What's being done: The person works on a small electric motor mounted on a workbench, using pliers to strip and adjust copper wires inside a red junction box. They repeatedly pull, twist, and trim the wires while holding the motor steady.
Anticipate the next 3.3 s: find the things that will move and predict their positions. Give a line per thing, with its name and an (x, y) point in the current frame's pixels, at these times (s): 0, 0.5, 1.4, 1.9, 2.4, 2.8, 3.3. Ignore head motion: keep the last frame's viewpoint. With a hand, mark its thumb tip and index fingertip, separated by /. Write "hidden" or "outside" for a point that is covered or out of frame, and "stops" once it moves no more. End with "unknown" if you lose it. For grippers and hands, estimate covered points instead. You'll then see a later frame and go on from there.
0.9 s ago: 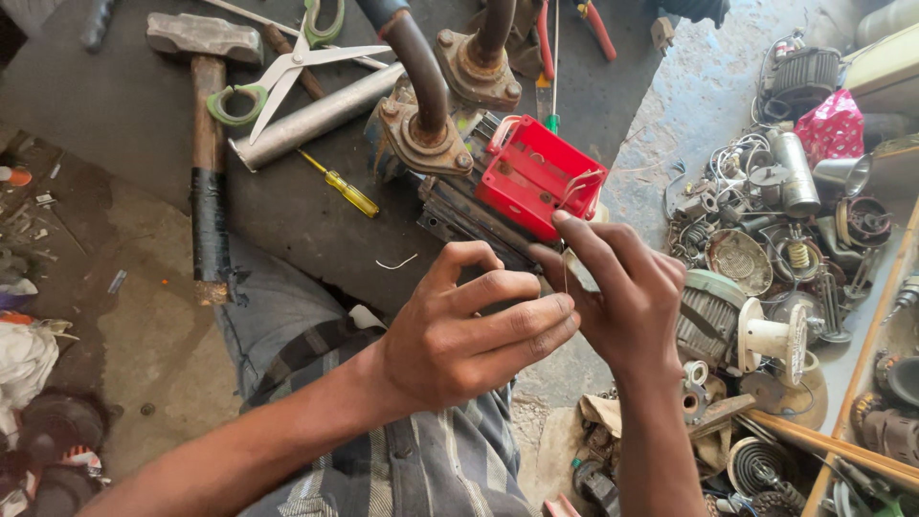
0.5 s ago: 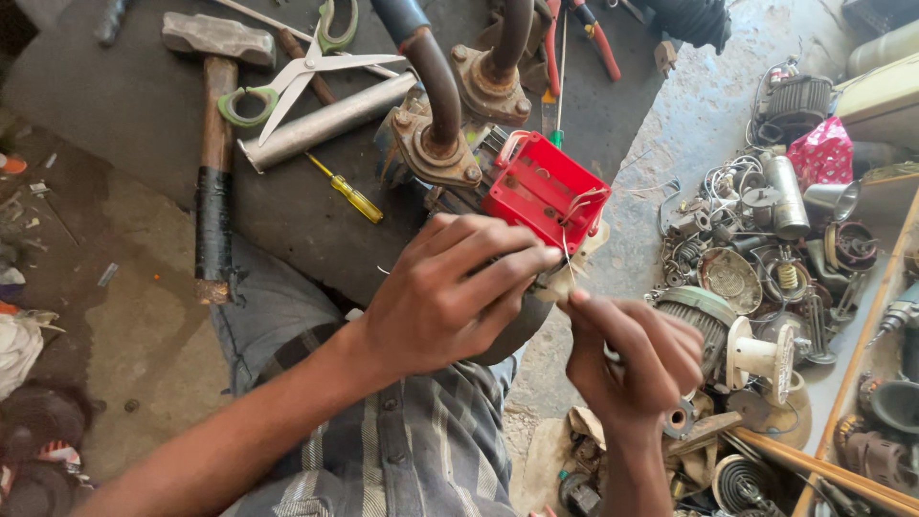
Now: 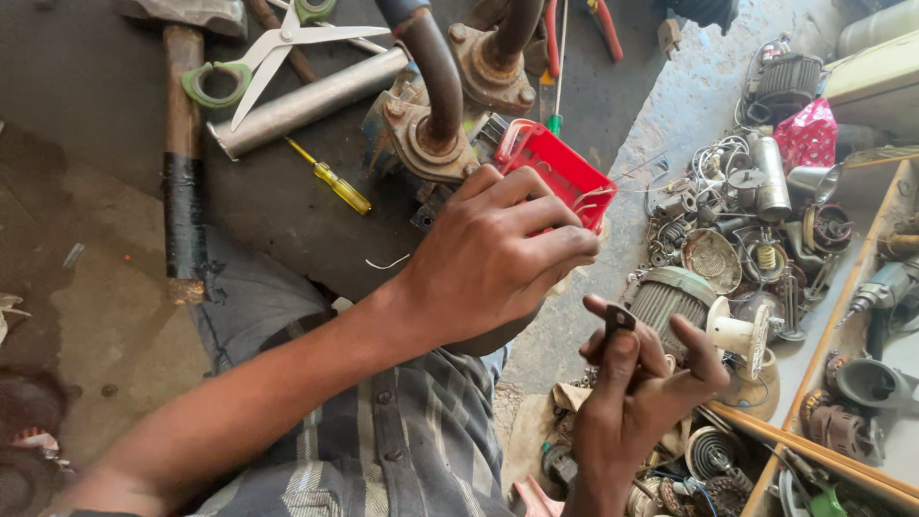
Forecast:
small metal blade: (619, 319) (594, 253) (661, 327) (693, 362) (659, 341) (641, 339) (626, 340)
thin copper lead wire: (586, 249) (596, 239) (612, 236) (621, 235) stops
left hand: (582, 263)/(588, 246) (575, 251)/(593, 232) (580, 274)/(615, 264) (630, 233)/(610, 175) (677, 181)/(559, 186) (612, 220)/(539, 227) (535, 237)/(589, 155)
right hand: (626, 337)/(648, 329) (579, 275)/(605, 262) (799, 396)/(805, 398) (688, 368)/(700, 366) (649, 356)/(667, 350) (637, 351)/(654, 340) (619, 352)/(635, 341)

